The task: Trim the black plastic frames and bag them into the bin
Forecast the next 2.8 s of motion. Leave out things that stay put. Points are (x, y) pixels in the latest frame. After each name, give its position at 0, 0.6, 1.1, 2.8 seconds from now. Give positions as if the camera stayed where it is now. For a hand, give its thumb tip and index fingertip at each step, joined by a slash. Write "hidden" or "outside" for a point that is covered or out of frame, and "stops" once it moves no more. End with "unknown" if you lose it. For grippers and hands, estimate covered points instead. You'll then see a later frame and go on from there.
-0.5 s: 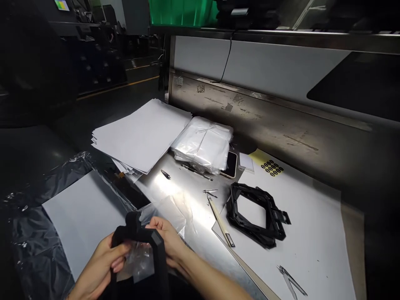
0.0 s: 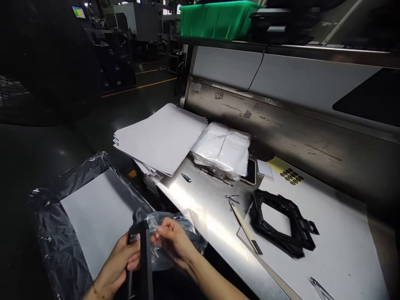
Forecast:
black plastic frame: (152, 266) (124, 264) (110, 272) (109, 246)
clear plastic bag: (172, 239) (127, 232) (120, 247) (110, 241)
right hand: (162, 226)/(168, 229) (130, 198)/(136, 199) (142, 252)/(139, 256) (126, 217)/(124, 223)

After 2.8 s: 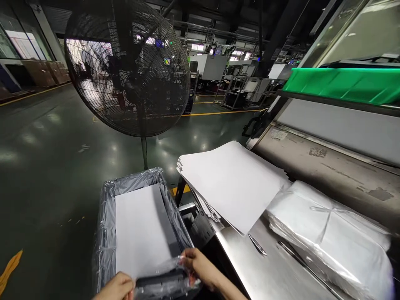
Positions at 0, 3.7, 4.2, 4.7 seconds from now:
right hand: (183, 260)/(180, 265) outside unknown

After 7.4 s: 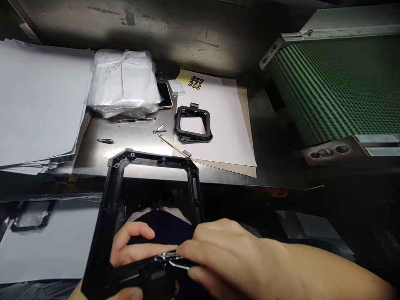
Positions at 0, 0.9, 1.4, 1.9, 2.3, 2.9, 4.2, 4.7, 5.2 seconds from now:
black plastic frame: (147, 225) (150, 214) (152, 209) (148, 176) (146, 171) (144, 170) (146, 172) stops
metal nail clipper: (172, 259) (216, 184) (179, 213) (207, 146) stops
cream craft knife: (176, 147) (176, 147) (176, 147) (176, 147) (168, 139) (165, 161) (160, 162) (158, 163) (149, 159)
right hand: (202, 280)/(184, 272) (229, 187)/(215, 179) (188, 223)/(182, 211) (205, 144)/(205, 140) (171, 141)/(170, 143) (162, 160)/(156, 160) (170, 163)/(165, 167) (159, 162)/(163, 166) (150, 157)/(152, 164)

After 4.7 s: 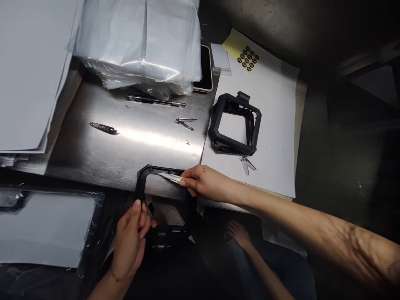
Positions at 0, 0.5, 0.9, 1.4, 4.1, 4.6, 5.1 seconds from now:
black plastic frame: (166, 205) (164, 206) (163, 204) (163, 206) hidden outside outside
cream craft knife: (180, 180) (168, 175) (184, 151) stops
left hand: (142, 199)/(149, 211) (139, 199)/(147, 212) (137, 201)/(146, 210) (133, 203)/(145, 211) unknown
right hand: (182, 181)/(191, 192) (173, 176)/(173, 185) (159, 173)/(157, 170) (152, 172)/(154, 173) unknown

